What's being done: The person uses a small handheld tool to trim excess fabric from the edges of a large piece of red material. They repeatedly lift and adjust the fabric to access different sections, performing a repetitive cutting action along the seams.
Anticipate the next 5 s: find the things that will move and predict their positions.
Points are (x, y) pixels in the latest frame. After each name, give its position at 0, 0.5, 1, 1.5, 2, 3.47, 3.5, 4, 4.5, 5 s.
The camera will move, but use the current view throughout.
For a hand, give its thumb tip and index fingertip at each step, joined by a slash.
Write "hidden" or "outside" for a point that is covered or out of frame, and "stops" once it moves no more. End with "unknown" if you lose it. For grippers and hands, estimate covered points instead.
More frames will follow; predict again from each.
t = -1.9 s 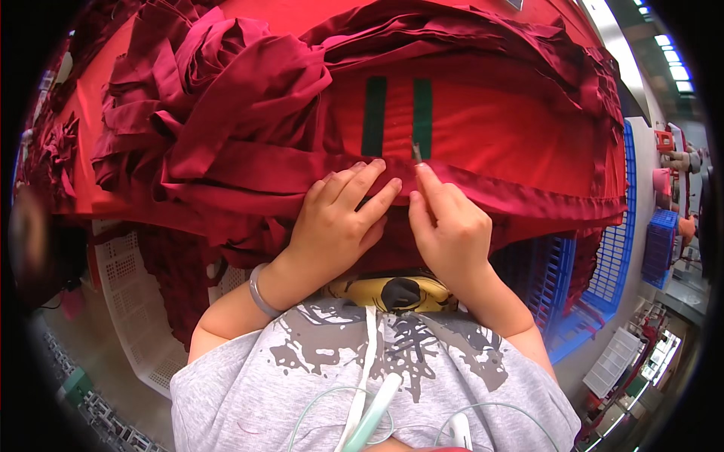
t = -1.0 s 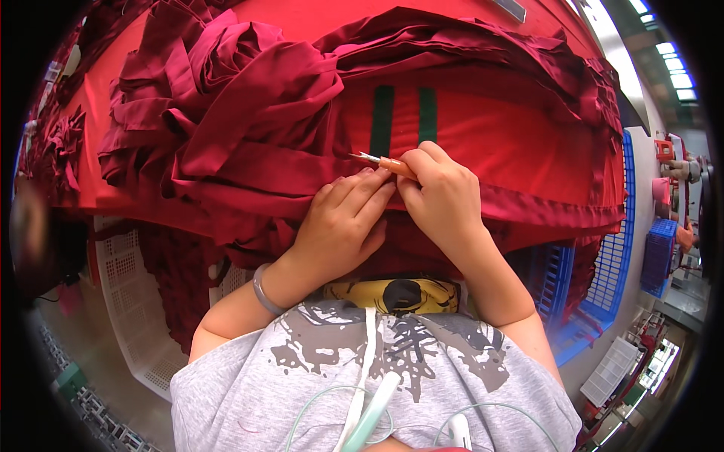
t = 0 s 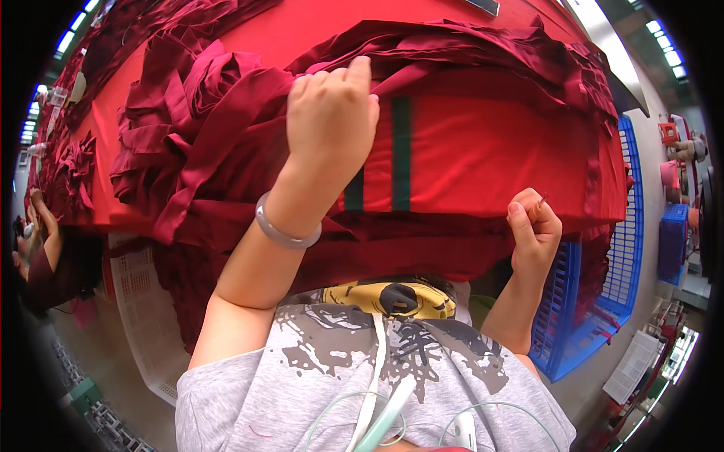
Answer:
seam ripper with orange handle: (541, 203) (442, 140) (581, 138) hidden hidden (423, 184) (409, 193) (424, 183) (398, 189) (389, 209)
dark red fabric strip: (382, 85) (398, 115) (421, 111) (440, 182) (474, 268) (407, 198) (394, 201) (405, 197) (390, 194) (397, 194)
left hand: (368, 96)/(359, 69) (352, 148)/(357, 134) (341, 116)/(333, 106) (435, 234)/(442, 235) (391, 284)/(393, 257) (363, 228)/(375, 195) (365, 231)/(377, 195) (376, 236)/(388, 197) (377, 235)/(392, 196) (372, 231)/(377, 192)
right hand: (509, 201)/(522, 230) (412, 135)/(394, 152) (561, 104)/(536, 82) (410, 284)/(395, 266) (677, 268)/(679, 238) (446, 214)/(451, 175) (420, 229)/(418, 191) (421, 207)/(426, 177) (404, 219)/(405, 192) (398, 236)/(393, 207)

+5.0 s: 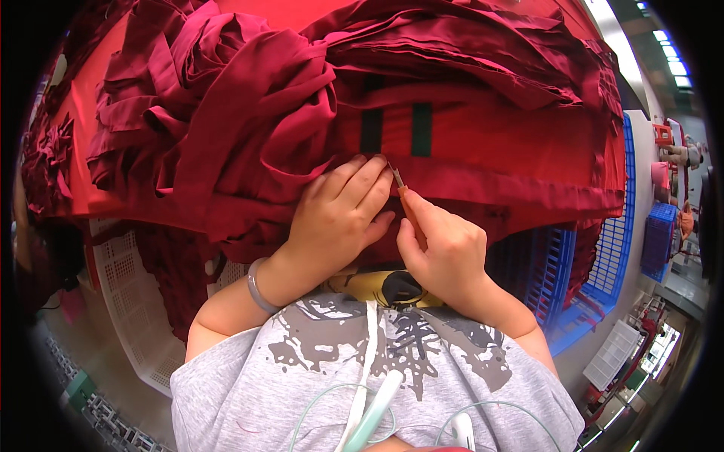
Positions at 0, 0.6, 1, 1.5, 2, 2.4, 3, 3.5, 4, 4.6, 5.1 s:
seam ripper with orange handle: (403, 192) (405, 194) (431, 159) (421, 174) (429, 174) (416, 182) (492, 210) (519, 244) hidden hidden (648, 209)
dark red fabric strip: (409, 175) (412, 176) (407, 175) (408, 178) (410, 177) (405, 175) (397, 244) hidden hidden hidden hidden
dark red fabric strip: hidden hidden hidden hidden hidden hidden hidden (439, 117) (446, 195) (424, 192) (393, 177)
left hand: (380, 214)/(390, 172) (379, 210)/(388, 177) (381, 209)/(389, 176) (380, 214)/(398, 180) (379, 214)/(399, 180) (377, 213)/(394, 184) (190, 133)/(170, 115) (425, 124)/(432, 108) (291, 234)/(285, 220) (360, 178)/(337, 175) (345, 166)/(332, 163)
right hand: (411, 221)/(408, 190) (411, 223)/(409, 190) (423, 187)/(435, 154) (418, 203)/(422, 173) (424, 203)/(431, 169) (424, 213)/(424, 178) (481, 219)/(492, 215) (488, 224)/(508, 245) (640, 178)/(612, 129) (628, 216)/(625, 215) (642, 192)/(643, 196)

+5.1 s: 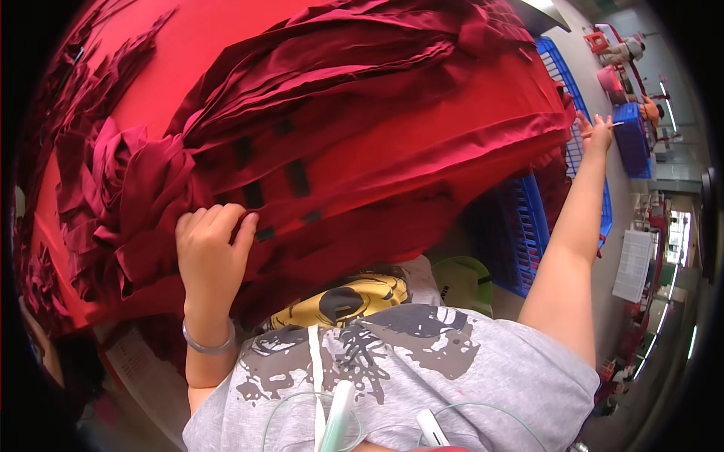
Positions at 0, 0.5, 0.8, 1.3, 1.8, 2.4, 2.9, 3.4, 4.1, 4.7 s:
seam ripper with orange handle: (609, 125) hidden hidden hidden (322, 219) (311, 212) (320, 192) (315, 216) (291, 203) (428, 210)
dark red fabric strip: (317, 203) (321, 209) (321, 208) (331, 206) (304, 213) (307, 212) (306, 212) (305, 212) (292, 218) (278, 281)
left hand: (250, 217)/(239, 219) (249, 233)/(236, 235) (242, 215)/(231, 222) (258, 240)/(261, 224) (286, 250)/(294, 216) (310, 258)/(295, 215) (306, 255)/(286, 216) (306, 256)/(298, 219) (296, 252)/(278, 218) (154, 280)/(154, 290)
right hand: (596, 112)/(600, 115) (563, 123)/(570, 141) (585, 138)/(587, 138) (542, 97)/(547, 99) (342, 250)/(329, 219) (329, 239)/(316, 209) (326, 219)/(317, 187) (331, 242)/(318, 214) (302, 205)/(300, 197) (378, 206)/(412, 220)

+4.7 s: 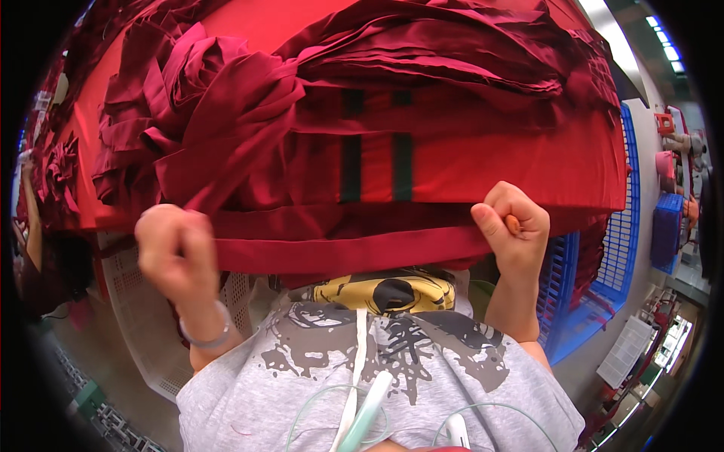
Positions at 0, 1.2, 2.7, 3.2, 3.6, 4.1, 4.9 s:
seam ripper with orange handle: (512, 224) hidden (407, 173) (417, 152) (397, 175) (387, 179) (392, 182)
dark red fabric strip: hidden (396, 195) (386, 169) (402, 171) stops
left hand: (197, 213)/(193, 224) (287, 199)/(274, 202) (362, 211)/(366, 174) (388, 220)/(385, 170) (387, 217)/(385, 171) (374, 217)/(369, 169) (372, 215)/(375, 175)
right hand: (469, 206)/(494, 228) (635, 186)/(632, 171) (420, 208)/(417, 173) (416, 189)/(419, 156) (405, 210)/(403, 179) (394, 214)/(392, 182) (398, 214)/(397, 181)

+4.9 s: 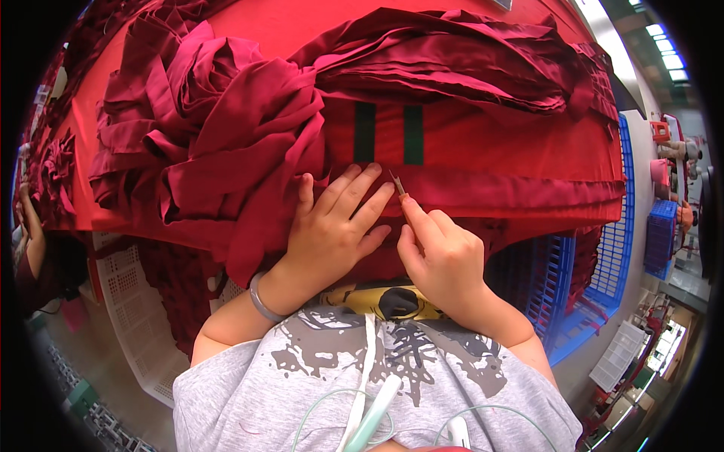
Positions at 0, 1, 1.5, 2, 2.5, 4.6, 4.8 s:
seam ripper with orange handle: (403, 195) (409, 177) (391, 154) (529, 204) (518, 216) (611, 256) hidden
dark red fabric strip: (405, 184) (403, 185) (398, 187) (384, 256) (413, 264) hidden hidden
dark red fabric strip: hidden hidden hidden hidden hidden (472, 287) (446, 304)
left hand: (380, 226)/(385, 186) (384, 229)/(391, 188) (379, 227)/(386, 183) (318, 262)/(297, 241) (404, 153)/(414, 122) (429, 317)/(424, 295) (380, 356)/(361, 337)
right hand: (408, 226)/(408, 195) (419, 210)/(418, 174) (401, 158)/(401, 156) (505, 177)/(528, 207) (498, 194)/(502, 210) (614, 255)/(594, 178) (593, 221)/(574, 178)

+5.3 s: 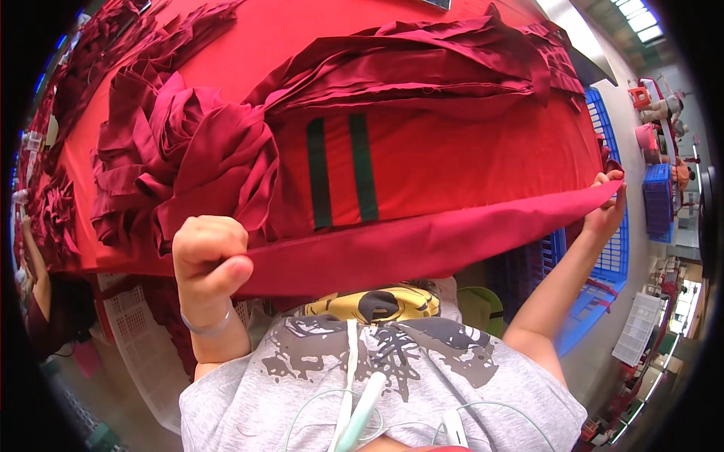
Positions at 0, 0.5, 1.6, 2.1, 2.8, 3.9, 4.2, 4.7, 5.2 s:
seam ripper with orange handle: hidden hidden hidden (373, 206) (362, 209) (367, 205) (375, 201) (355, 174) (356, 187)
dark red fabric strip: (379, 253) (369, 198) (376, 196) (365, 198) (364, 194) (364, 197) (364, 196) (359, 197) (360, 201)
left hand: (253, 271)/(240, 265) (298, 200)/(295, 187) (343, 225)/(337, 200) (362, 245)/(355, 201) (358, 246)/(341, 197) (352, 244)/(348, 204) (353, 243)/(351, 204) (351, 240)/(352, 202) (344, 236)/(351, 203)
right hand: (623, 186)/(618, 174) (609, 155)/(606, 155) (543, 133)/(543, 119) (385, 231)/(380, 202) (372, 233)/(368, 208) (376, 227)/(371, 202) (384, 222)/(379, 199) (365, 190)/(359, 176) (354, 193)/(358, 187)

